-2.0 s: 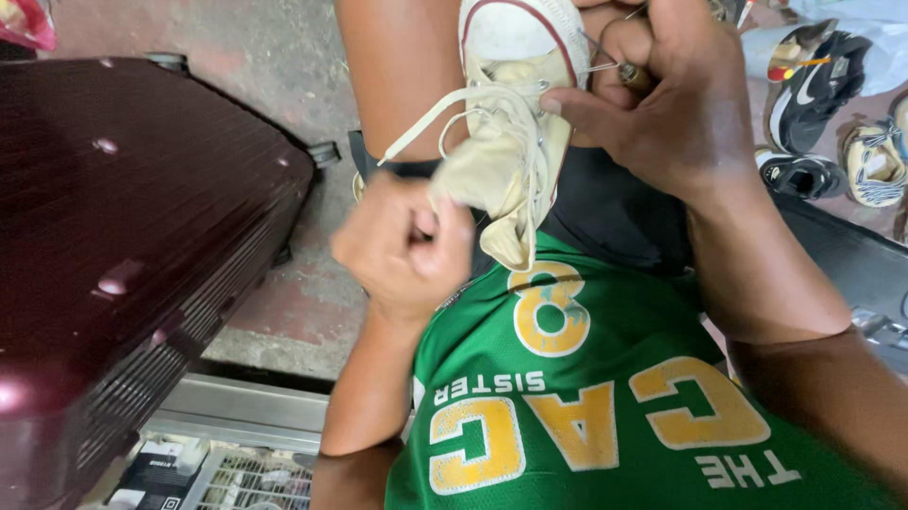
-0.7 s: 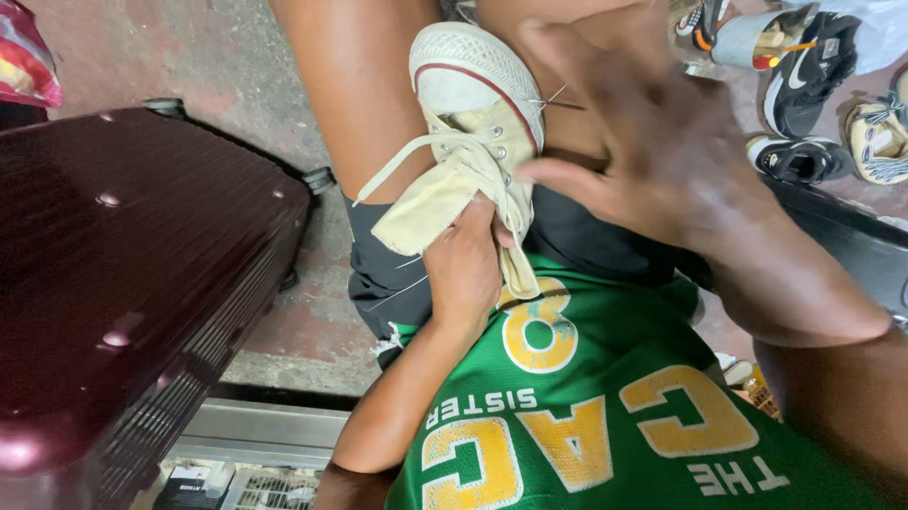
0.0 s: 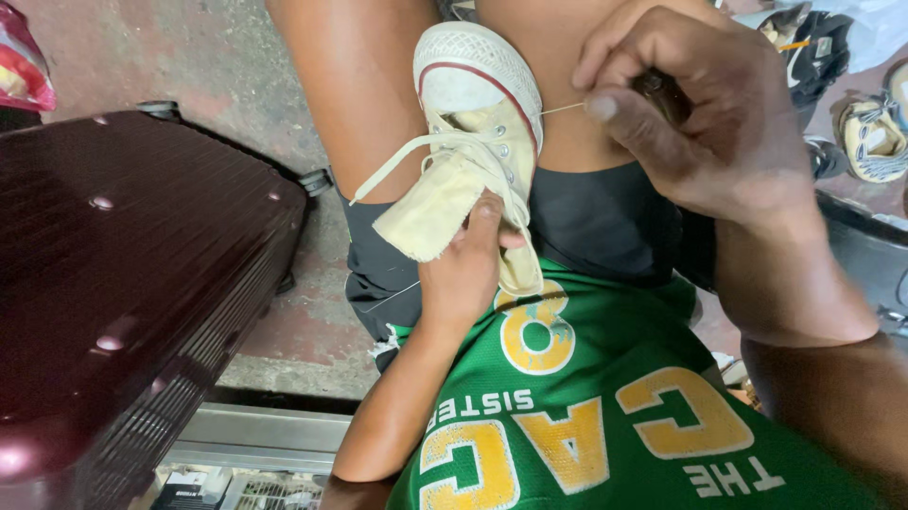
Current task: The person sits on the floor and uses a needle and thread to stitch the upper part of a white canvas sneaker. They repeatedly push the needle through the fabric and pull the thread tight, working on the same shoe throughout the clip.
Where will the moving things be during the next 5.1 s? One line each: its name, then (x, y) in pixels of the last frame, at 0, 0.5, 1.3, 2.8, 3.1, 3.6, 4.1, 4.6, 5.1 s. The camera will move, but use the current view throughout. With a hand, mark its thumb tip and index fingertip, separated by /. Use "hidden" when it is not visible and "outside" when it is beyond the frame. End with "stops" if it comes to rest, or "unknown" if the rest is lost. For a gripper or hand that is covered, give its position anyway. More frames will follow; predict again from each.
white canvas sneaker: (482, 149) (474, 149) (482, 138) (484, 158) (492, 127) (492, 169) (498, 161) (484, 166) (479, 168)
wooden-handled stitching awl: (655, 91) (538, 107) (709, 18) (474, 229) (453, 225) outside (540, 67) (593, 122) (577, 124)
white sewing thread: (563, 108) (584, 0) (581, 45) (583, 45) (583, 45) (583, 57) (583, 71) (573, 53) (573, 53)
left hand: (491, 199)/(500, 197) (500, 195)/(499, 176) (504, 182)/(499, 180) (504, 205)/(531, 200) (508, 215)/(528, 192) (520, 233)/(518, 184) (488, 190)/(505, 160) (504, 204)/(503, 160) (503, 205)/(504, 156)
right hand: (598, 102)/(621, 108) (478, 107)/(510, 91) outside (448, 298)/(434, 268) (422, 252)/(436, 230) (487, 134)/(478, 32) outside (576, 141)/(559, 109) (565, 132)/(537, 104)

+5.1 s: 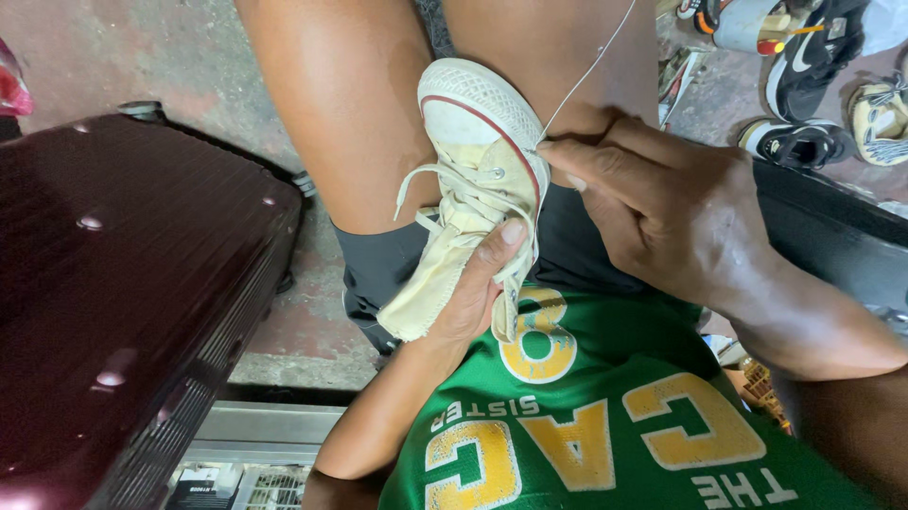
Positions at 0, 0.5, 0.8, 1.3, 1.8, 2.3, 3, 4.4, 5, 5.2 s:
white canvas sneaker: (485, 188) (471, 195) (470, 191) (466, 201) (469, 195) (461, 201) (446, 242) (495, 180) stops
wooden-handled stitching awl: (596, 167) (521, 173) (493, 172) hidden hidden hidden (631, 241) (567, 178) (561, 153) (557, 146)
white sewing thread: (585, 74) (585, 74) (585, 74) (585, 74) hidden hidden (378, 285) (580, 85) hidden hidden
left hand: (512, 230)/(510, 173) (506, 234)/(510, 178) (506, 230)/(510, 212) (498, 240)/(505, 210) (500, 234)/(498, 183) (490, 271)/(494, 220) (327, 316)/(338, 306) (503, 231)/(516, 246) (506, 242)/(519, 243) (510, 241)/(513, 236)
right hand: (579, 164)/(550, 139) (579, 201)/(537, 170) (552, 201)/(526, 174) (558, 202)/(544, 184) (524, 177)/(530, 171) (455, 297)/(399, 239) (449, 222)/(452, 216) (580, 196)/(594, 165) (568, 160)/(553, 140) (577, 162)/(561, 140)

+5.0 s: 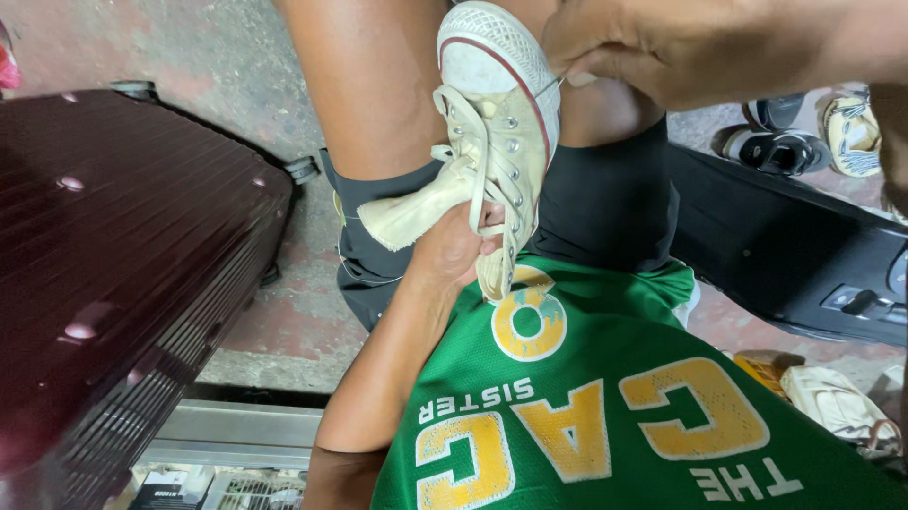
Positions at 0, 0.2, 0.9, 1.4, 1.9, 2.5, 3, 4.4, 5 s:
white canvas sneaker: (499, 142) (500, 140) (500, 153) (493, 151) (499, 140) (494, 139) (498, 137) (483, 80) (508, 126)
wooden-handled stitching awl: (570, 71) (565, 70) (561, 83) (552, 100) (568, 80) (586, 57) (638, 53) (618, 87) hidden
white sewing thread: hidden hidden hidden hidden (349, 232) (576, 15) (591, 46) (590, 94) (615, 47)
left hand: (503, 204)/(516, 206) (507, 202)/(510, 198) (505, 196)/(501, 212) (499, 208)/(507, 197) (500, 208)/(507, 188) (492, 187)/(492, 202) (370, 231)/(367, 199) (578, 125)/outside (572, 142)/outside
right hand: (575, 88)/(562, 63) (584, 94)/(569, 67) (582, 131)/(556, 80) (602, 127)/(569, 95) (606, 96)/(596, 53) (595, 95)/(596, 13) (638, 103)/(645, 32) (567, 97)/(576, 79) (720, 72)/(705, 25)

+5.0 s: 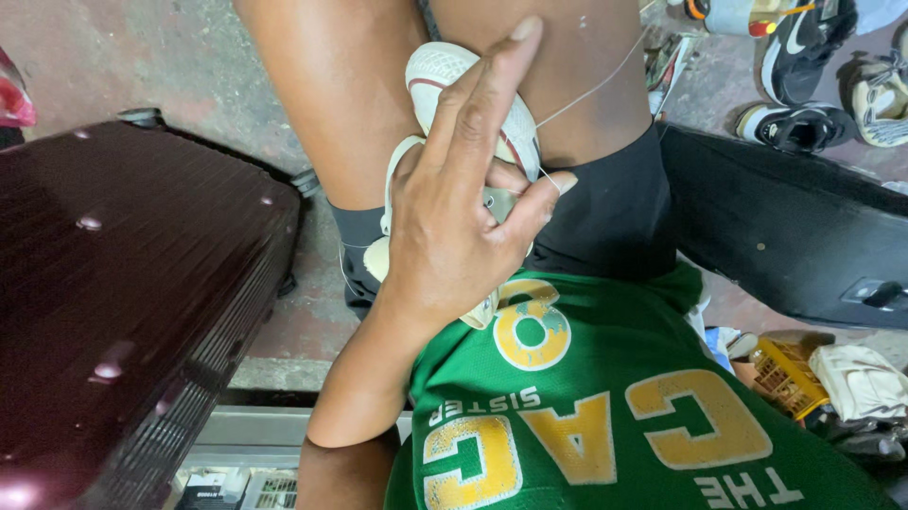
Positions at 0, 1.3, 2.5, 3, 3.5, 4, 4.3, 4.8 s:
wooden-handled stitching awl: hidden (533, 149) (541, 130) (538, 142) (590, 157) (556, 136) (611, 131) (514, 130)
white sewing thread: (582, 96) (396, 318) (372, 272) (527, 111) (554, 106) (551, 136) (556, 140) (576, 38)
left hand: (548, 187)/(509, 58) (357, 168)/(329, 150) (315, 306)/(320, 333) (449, 235)/(427, 225) (442, 233)/(426, 215) (421, 243)/(413, 217) (443, 242)/(426, 209) (447, 234)/(438, 217)
right hand: (700, 95)/(680, 52) (483, 181)/(472, 96) (494, 158)/(493, 78) (489, 164)/(484, 90) (570, 208)/(555, 65) (519, 196)/(531, 92) (582, 139)/(607, 126) (454, 120)/(500, 140)

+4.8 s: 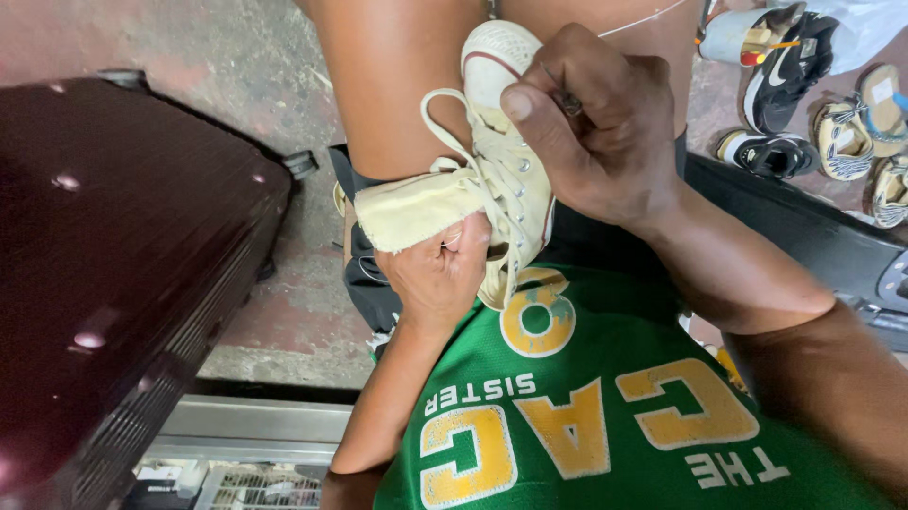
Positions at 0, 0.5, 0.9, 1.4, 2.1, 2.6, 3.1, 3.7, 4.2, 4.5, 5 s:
white canvas sneaker: (508, 163) (517, 146) (510, 159) (517, 154) (511, 154) (502, 148) (501, 143) (504, 158) (458, 211) (463, 211) (481, 218)
wooden-handled stitching awl: (570, 103) (606, 39) (631, 86) (659, 136) (588, 122) hidden hidden (597, 199) stops
white sewing thread: (631, 24) outside (620, 53) (621, 56) (621, 56) (621, 56) (621, 56) (363, 274) (383, 213) (417, 242) (419, 281)
left hand: (473, 210)/(467, 192) (482, 232)/(475, 231) (495, 190)/(509, 188) (509, 163)/(524, 165) (525, 181)/(528, 174) (521, 174)/(518, 219) (512, 174)/(517, 183) (336, 284)/(352, 288) (396, 261)/(352, 221) (400, 256)/(390, 255) (361, 297)/(382, 304)
right hand: (509, 90)/(547, 116) (574, 49)/(579, 80) (719, 70)/(687, 70) (610, 135)/(593, 105) (612, 141)/(582, 107) (595, 124)/(577, 113) (568, 110)/(553, 100) (458, 301)/(404, 227) (428, 154)/(453, 150) (458, 148)/(467, 151) (458, 166)/(472, 171)

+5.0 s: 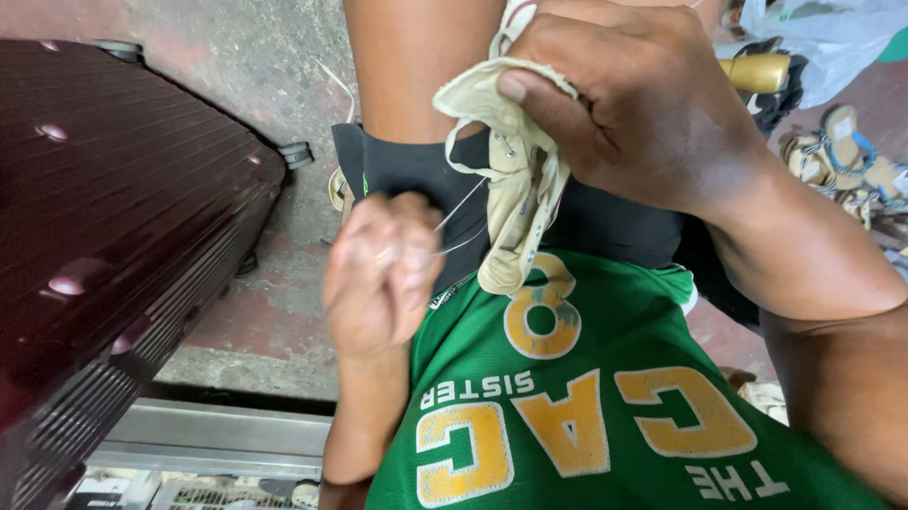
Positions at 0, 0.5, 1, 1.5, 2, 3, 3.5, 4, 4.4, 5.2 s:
white canvas sneaker: (528, 142) (527, 123) (509, 129) (522, 134) (525, 144) (526, 148) (525, 140) (528, 140) (521, 138) (523, 125)
wooden-handled stitching awl: (749, 72) (749, 72) (617, 56) (588, 61) (592, 64) (600, 72) (594, 74) (588, 76) (577, 72) (602, 51)
white sewing thread: (460, 204) (404, 247) (396, 248) (391, 244) stops
left hand: (386, 232)/(406, 246) (510, 188)/(523, 180) (506, 168)/(516, 185) (521, 183)/(523, 186) (518, 186)/(523, 198) (518, 171)/(522, 181) (525, 174)/(529, 185) (524, 166)/(527, 177) (508, 178)/(512, 187) (508, 180)/(512, 189)
right hand: (512, 78)/(523, 88) (500, 213)/(497, 149) (638, 78)/(637, 56) (620, 61)/(605, 44) (629, 89)/(609, 73) (592, 130)/(588, 93) (674, 131)/(633, 79) (586, 89)/(575, 83) (606, 88)/(589, 70) (640, 62)/(660, 22)

